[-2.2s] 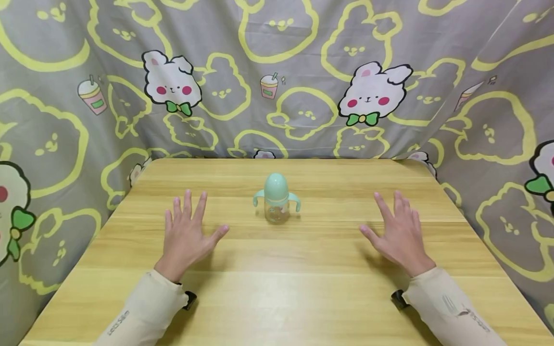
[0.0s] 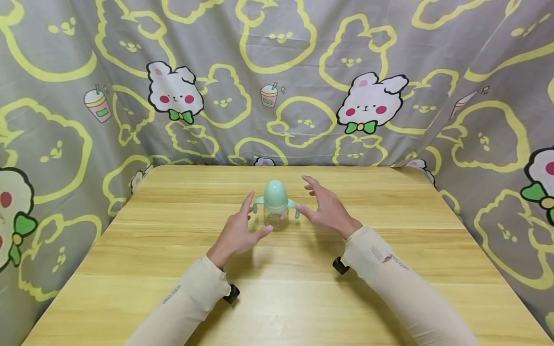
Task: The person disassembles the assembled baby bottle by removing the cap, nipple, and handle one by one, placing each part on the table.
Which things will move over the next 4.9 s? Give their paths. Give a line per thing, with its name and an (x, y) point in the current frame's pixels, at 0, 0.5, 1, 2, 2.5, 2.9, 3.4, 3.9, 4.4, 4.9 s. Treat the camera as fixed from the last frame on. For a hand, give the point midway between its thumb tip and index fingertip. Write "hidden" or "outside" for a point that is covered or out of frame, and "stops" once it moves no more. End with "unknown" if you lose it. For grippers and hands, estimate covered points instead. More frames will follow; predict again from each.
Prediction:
mint green dome cap: (275, 192) (275, 192) (275, 192) (275, 193) (275, 194) (275, 193) (279, 190) (284, 187) stops
left hand: (261, 210) (263, 208) (269, 207) (273, 205) (271, 204) (272, 204) (273, 202) stops
right hand: (300, 191) (287, 191) (276, 190) (270, 190) (269, 191) (269, 191) (277, 187) (281, 184) stops

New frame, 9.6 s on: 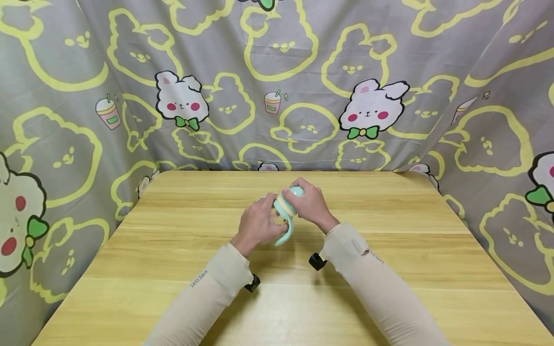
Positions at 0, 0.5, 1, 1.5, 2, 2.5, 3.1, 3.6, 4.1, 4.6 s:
mint green dome cap: (293, 194) (293, 195) (294, 195) (313, 186) (311, 188) (314, 189) (326, 190) (341, 190) (354, 192) (363, 194)
left hand: (283, 213) (284, 213) (284, 215) (272, 216) (274, 216) (276, 215) (276, 214) (274, 213) stops
right hand: (286, 192) (286, 193) (286, 193) (304, 180) (306, 182) (309, 182) (322, 185) (336, 186) (352, 186) (361, 188)

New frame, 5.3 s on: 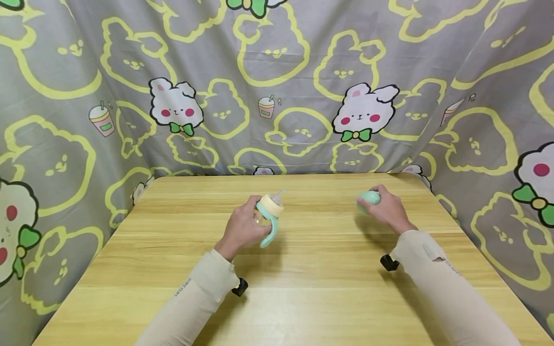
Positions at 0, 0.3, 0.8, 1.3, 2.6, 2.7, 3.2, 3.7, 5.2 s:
mint green dome cap: (369, 200) (373, 201) (376, 205) (379, 209) (381, 217) (381, 217) (382, 217) (382, 218) (386, 220)
right hand: (366, 195) (370, 197) (373, 201) (377, 206) (379, 214) (379, 214) (379, 215) (380, 216) (380, 200)

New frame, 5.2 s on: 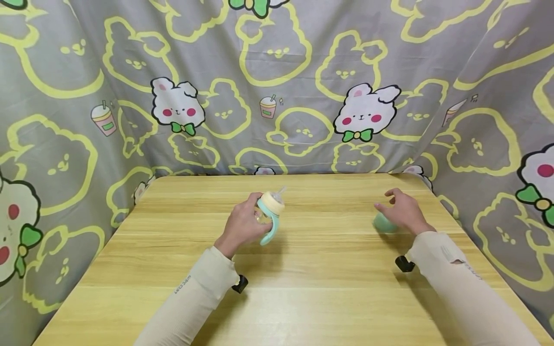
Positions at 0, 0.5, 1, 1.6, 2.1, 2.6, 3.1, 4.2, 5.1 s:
right hand: (382, 200) (364, 198) (344, 195) (321, 192) (304, 191) (296, 192) (288, 193) (275, 196) (275, 195)

